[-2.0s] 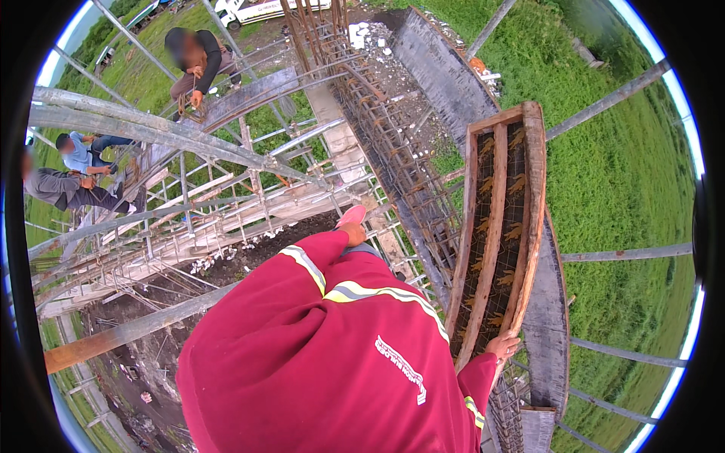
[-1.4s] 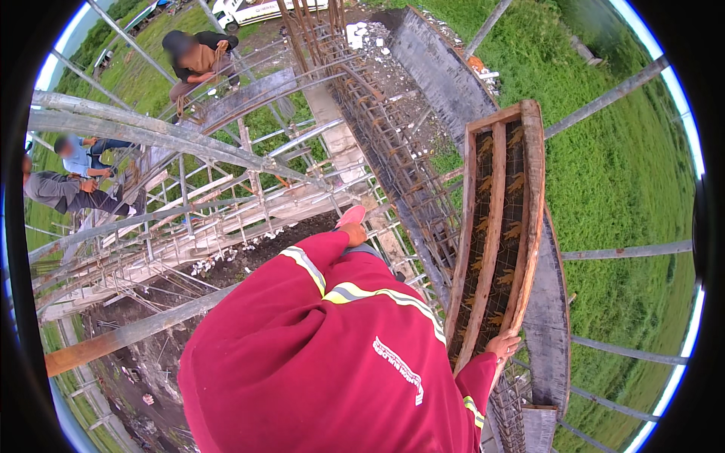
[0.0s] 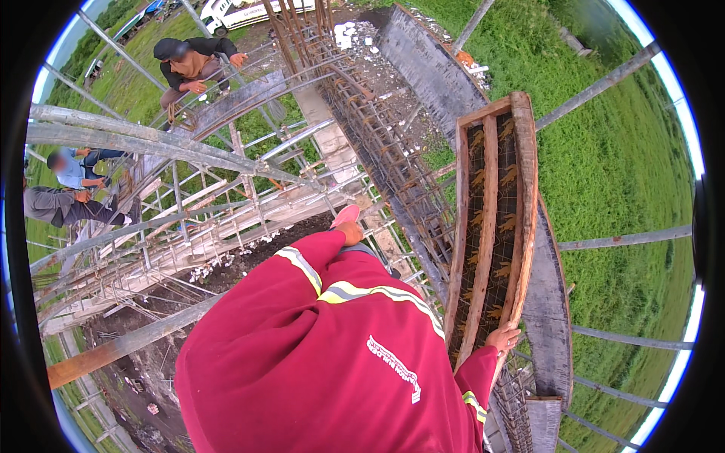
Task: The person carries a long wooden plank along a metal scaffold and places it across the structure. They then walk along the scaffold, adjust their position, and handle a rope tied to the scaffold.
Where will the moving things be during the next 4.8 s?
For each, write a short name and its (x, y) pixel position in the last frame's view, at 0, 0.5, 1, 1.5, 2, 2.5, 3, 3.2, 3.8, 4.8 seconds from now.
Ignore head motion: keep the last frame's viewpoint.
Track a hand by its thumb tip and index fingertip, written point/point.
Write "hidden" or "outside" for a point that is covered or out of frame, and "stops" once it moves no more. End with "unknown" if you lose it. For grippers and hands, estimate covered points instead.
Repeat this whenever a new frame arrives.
long curved wooden formwork panel: (492, 251) (493, 251) (492, 251) (491, 251) (492, 252) (494, 257) (495, 263) hidden hidden (484, 331)
left hand: (362, 238)/(358, 237) (364, 237)/(359, 237) (364, 237)/(359, 236) (363, 238)/(358, 237) (476, 209)/(480, 216) outside (290, 427)/outside (281, 423)/outside (285, 427)/outside (519, 223)/(506, 218)

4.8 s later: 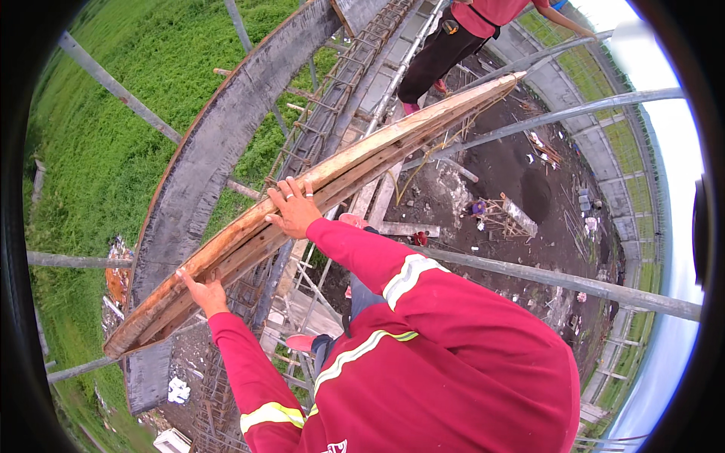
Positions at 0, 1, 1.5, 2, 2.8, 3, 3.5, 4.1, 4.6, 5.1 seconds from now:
long curved wooden formwork panel: (297, 204) (270, 242) (263, 253) (261, 248) (259, 247) (256, 241) (276, 230) (278, 250) (231, 324) (234, 321)
left hand: (178, 271)/(187, 268) (209, 279)/(211, 280) (217, 285)/(218, 285) (215, 280)/(215, 281) (211, 279)/(212, 278) (205, 270)/(206, 270) (202, 284)/(202, 282) (183, 327)/(184, 321) (196, 374)/(211, 357) (229, 302)/(232, 298)
right hand: (270, 217)/(273, 189) (424, 146)/(425, 155) (398, 143)/(391, 152) (393, 140)/(391, 148) (391, 138)/(390, 146) (384, 132)/(381, 139) (392, 129)/(388, 135) (363, 159)/(366, 165) (279, 245)/(279, 246) (276, 257)/(276, 267)

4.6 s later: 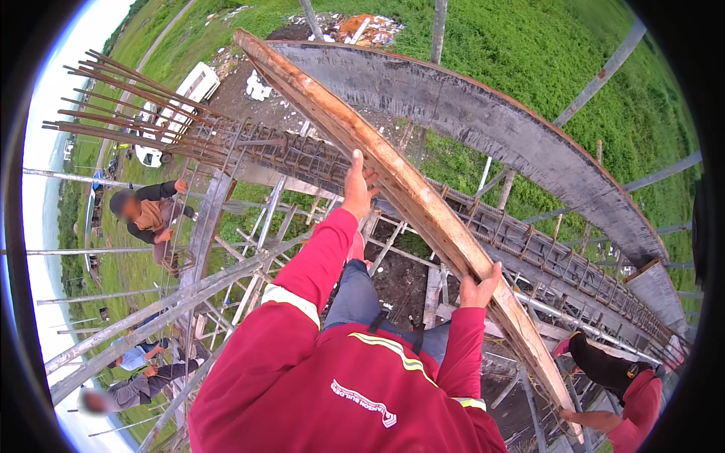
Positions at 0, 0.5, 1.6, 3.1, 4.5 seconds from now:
long curved wooden formwork panel: (417, 204) (416, 205) (488, 306) (423, 237) (460, 265)
left hand: (355, 153)/(362, 165) (447, 207)/(443, 204) (405, 200)/(407, 201) (432, 231)/(433, 228) (265, 115)/(266, 111)
right hand: (500, 264)/(491, 258) (492, 263)/(471, 253) (525, 343)/(520, 342) (532, 345)/(524, 340) (433, 231)/(423, 224)

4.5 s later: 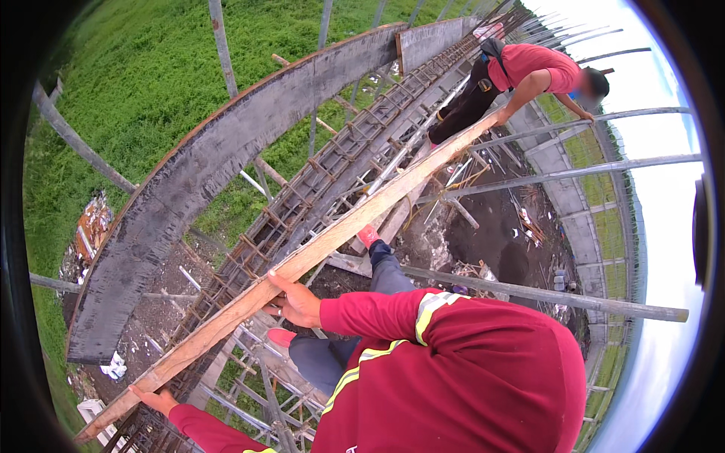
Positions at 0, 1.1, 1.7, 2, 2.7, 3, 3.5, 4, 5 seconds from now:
long curved wooden formwork panel: (317, 249) (318, 231) (320, 234) (313, 239) (325, 226) (324, 218) (347, 195) (272, 248) (289, 256)
left hand: (132, 384)/(130, 380) (178, 321)/(183, 312) (153, 368)/(175, 352) (125, 364)/(134, 358) (130, 357)/(136, 350) (154, 331)/(161, 323) (208, 276)/(212, 273) (238, 266)/(251, 254) (160, 357)/(166, 349)
right hand: (271, 274)/(264, 280) (375, 194)/(354, 202) (295, 242)/(282, 251) (295, 242)/(281, 252) (302, 229)/(287, 237) (347, 192)/(330, 203) (404, 156)/(389, 159) (306, 201)/(297, 208) (398, 154)/(379, 162)

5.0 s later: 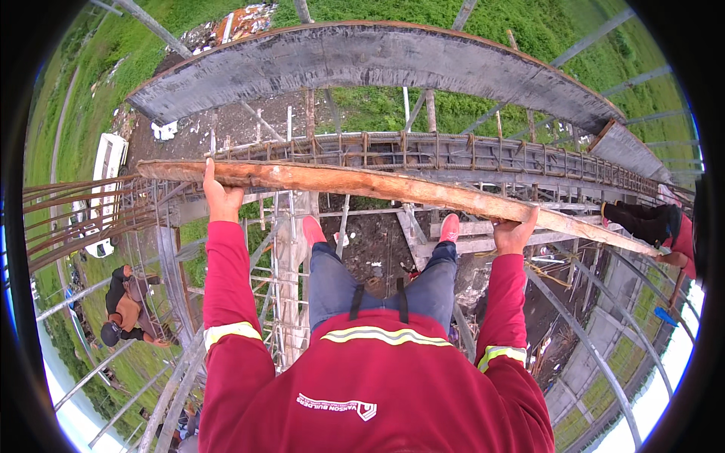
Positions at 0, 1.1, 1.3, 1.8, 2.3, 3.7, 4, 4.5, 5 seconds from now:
long curved wooden formwork panel: (391, 189) (477, 238) (474, 237) (502, 250) (538, 241) (575, 206) (587, 212) (598, 224) (602, 226)
left hand: (208, 159)/(220, 157) (350, 228)/(359, 231) (344, 256)/(351, 267) (287, 216)/(288, 236) (339, 218)/(350, 225) (492, 164)/(494, 176) (489, 163)/(492, 172) (494, 186)/(490, 188) (484, 181)/(482, 184)
right hand: (538, 209)/(520, 197) (434, 228)/(419, 223) (452, 235)/(435, 228) (485, 253)/(470, 246) (517, 242)/(501, 238) (446, 402)/(448, 405) (444, 401)/(439, 400) (450, 379)/(444, 387) (590, 388)/(582, 388)

